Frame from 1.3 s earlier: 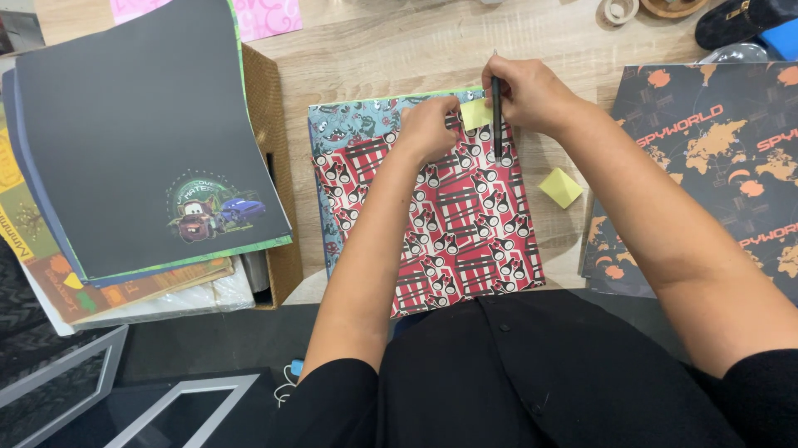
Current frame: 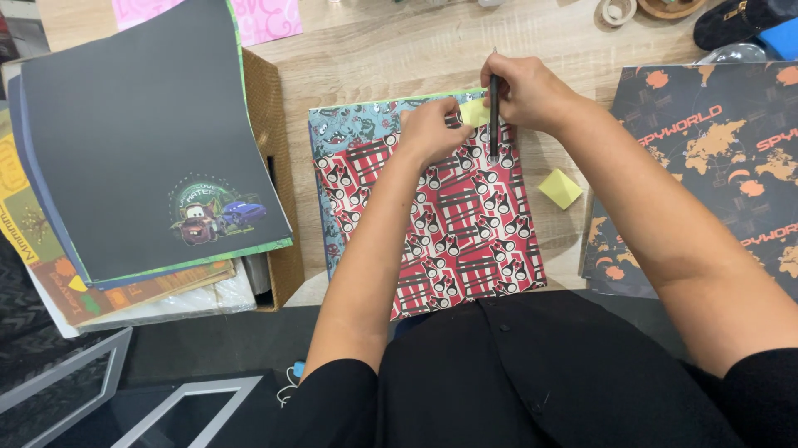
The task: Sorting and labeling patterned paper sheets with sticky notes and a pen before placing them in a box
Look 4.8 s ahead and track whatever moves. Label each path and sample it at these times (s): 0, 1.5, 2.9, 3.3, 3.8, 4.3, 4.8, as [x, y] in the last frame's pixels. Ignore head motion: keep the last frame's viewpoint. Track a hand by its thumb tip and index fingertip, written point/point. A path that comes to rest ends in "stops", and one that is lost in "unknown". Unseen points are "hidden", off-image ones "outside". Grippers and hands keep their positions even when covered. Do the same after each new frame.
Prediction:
black pen: [494, 118] [496, 128] [516, 116] [513, 102] [506, 111] stops
left hand: [468, 123]/[457, 120] [467, 114]/[470, 109] [465, 164]/[458, 127] stops
right hand: [502, 99]/[486, 87] [481, 107]/[493, 98] [468, 94]/[465, 84] [467, 107]/[473, 116] [471, 111]/[479, 119] stops

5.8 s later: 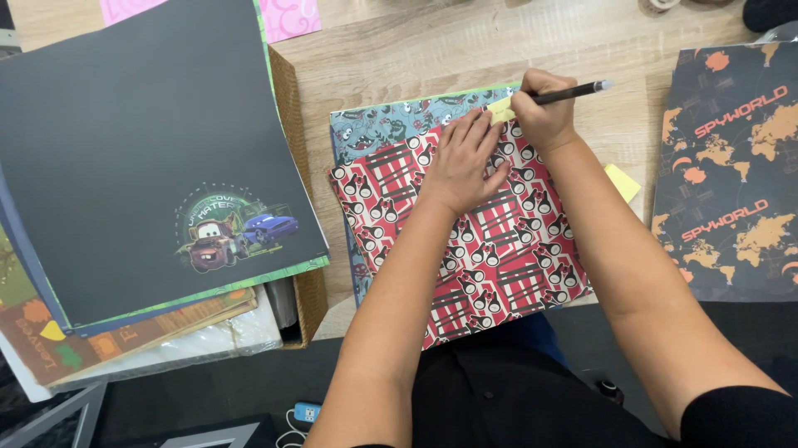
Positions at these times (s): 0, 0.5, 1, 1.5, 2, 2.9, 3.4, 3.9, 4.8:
black pen: [567, 93] [564, 98] [566, 97] [568, 95] [563, 97] [562, 98] [566, 99] [574, 117] hidden
red car-patterned paper stack: [464, 234] [464, 234] [464, 234] [464, 234] [464, 234] [464, 234] [464, 234] [469, 232] [772, 201]
yellow sticky note: [501, 109] [501, 109] [501, 109] [501, 109] [501, 109] [501, 109] [501, 109] [501, 109] outside
left hand: [509, 162]/[501, 124] [510, 162]/[501, 123] [510, 162]/[501, 123] [510, 162]/[501, 124] [510, 162]/[501, 124] [510, 161]/[501, 122] [509, 161]/[487, 114] [511, 163]/[486, 110] [539, 202]/[545, 138]
right hand: [520, 97]/[532, 107] [522, 98]/[536, 108] [523, 96]/[538, 107] [526, 95]/[540, 106] [527, 95]/[541, 106] [522, 103]/[535, 112] [524, 101]/[537, 110] [541, 69]/[531, 70] outside

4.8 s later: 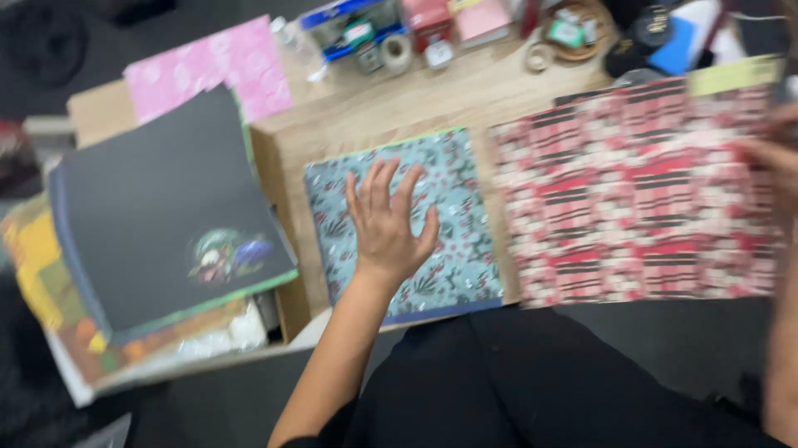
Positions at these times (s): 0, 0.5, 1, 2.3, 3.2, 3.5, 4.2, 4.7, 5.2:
black pen: hidden hidden [604, 190] [518, 218] [520, 167] [520, 166] [522, 154] [510, 161] [525, 152]
red car-patterned paper stack: [638, 199] [647, 189] [655, 179] stops
paper stack with dark Cars top sheet: [168, 212] [168, 212] [181, 213] [390, 224] [408, 223] [421, 236] [426, 239] [429, 246] [429, 246]
yellow sticky note pad: [537, 196] [537, 196] [537, 196] [532, 180] [514, 114] stops
left hand: [431, 211]/[418, 169] [288, 283]/[249, 264] [268, 286]/[226, 243] [454, 288]/[474, 266] [461, 289]/[472, 268] [488, 320]/[498, 292] [494, 287]/[491, 277] [469, 200]/[457, 158] [462, 198]/[461, 163]

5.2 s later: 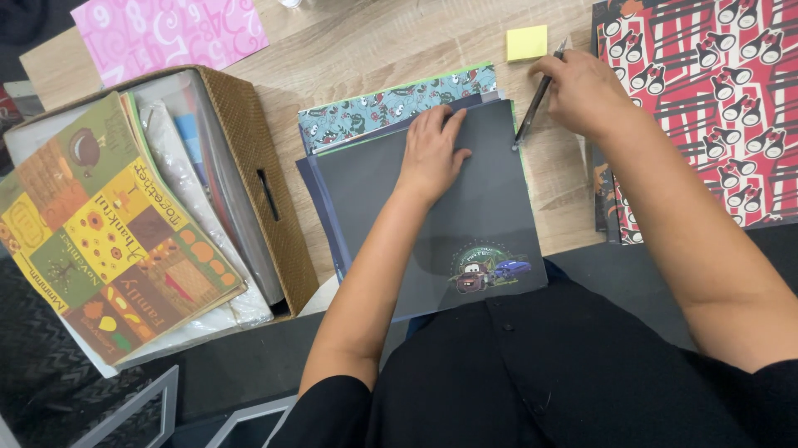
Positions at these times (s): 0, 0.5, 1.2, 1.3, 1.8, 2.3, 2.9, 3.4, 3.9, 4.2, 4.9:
black pen: [536, 100] [550, 89] stops
paper stack with dark Cars top sheet: [430, 212] [434, 214] [427, 212] [424, 215] [422, 212] [417, 214] [418, 213] [412, 211] [413, 212] stops
left hand: [465, 153]/[461, 111] [466, 153]/[462, 109] [461, 252]/[474, 233] [458, 263]/[472, 243] [437, 251]/[449, 255] [436, 261]/[447, 255] [431, 275]/[449, 263] [424, 245]/[440, 239] [417, 257]/[435, 255] [412, 254]/[433, 249] [415, 234]/[408, 192]
right hand: [558, 84]/[534, 71] [506, 109]/[503, 104] [500, 117]/[500, 97] [499, 129]/[499, 121] [494, 121]/[480, 101] [482, 125]/[479, 124] [492, 114]/[483, 95] [513, 225]/[507, 222] [471, 103]/[464, 101] [479, 138]/[474, 130] [495, 208]/[488, 203]

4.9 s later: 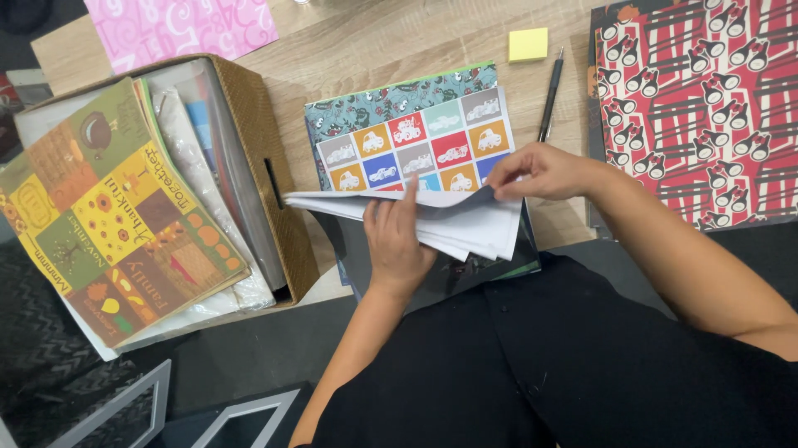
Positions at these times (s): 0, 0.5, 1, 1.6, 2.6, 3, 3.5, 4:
paper stack with dark Cars top sheet: [421, 202] [419, 206] [422, 234] [418, 224] [416, 134] [410, 131] [413, 125] [433, 188]
left hand: [418, 221]/[414, 178] [419, 230]/[425, 218] [426, 227]/[435, 229] [425, 170]/[404, 148] [332, 212]/[309, 200] [326, 200]/[307, 201] [353, 201]/[332, 197] [382, 173]/[329, 141]
right hand: [497, 198]/[489, 194] [494, 101]/[488, 101] [510, 226]/[508, 223] [483, 185]/[482, 166] [494, 145]/[506, 104] [484, 139]/[514, 87] [476, 144]/[482, 116] [481, 198]/[490, 185]

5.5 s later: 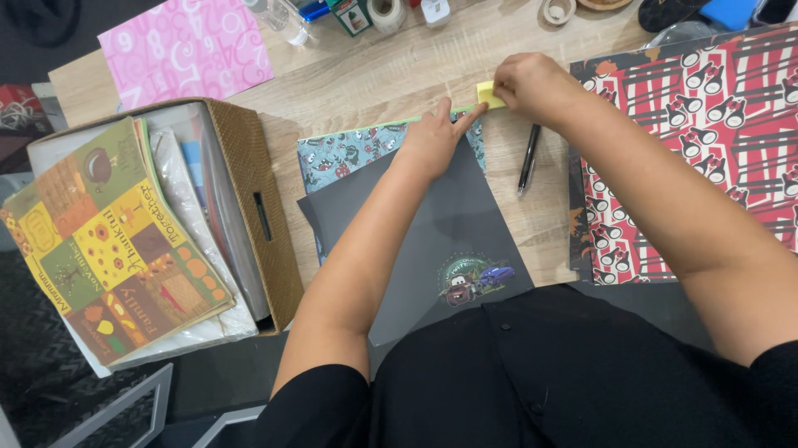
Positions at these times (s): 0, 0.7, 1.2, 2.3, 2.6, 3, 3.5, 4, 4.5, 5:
yellow sticky note: [487, 90] [488, 81] [433, 139] [430, 138] [431, 141] [432, 143] [433, 140] [437, 145] [437, 147] [431, 139]
left hand: [435, 146]/[483, 102] [406, 165]/[420, 128] [409, 160]/[417, 146] [407, 169]/[414, 131] [414, 176]/[420, 155] [414, 177]/[423, 144] [424, 143]/[424, 138] [424, 144]/[426, 143] [424, 145]/[425, 152] [415, 144]/[400, 125]
right hand: [500, 90]/[498, 89] [488, 93]/[496, 88] [438, 128]/[428, 122] [432, 131]/[450, 121] [436, 136]/[434, 129] [438, 137]/[436, 126] [436, 137]/[436, 124] [432, 142]/[432, 140] [436, 139]/[442, 138] [450, 111]/[472, 110]

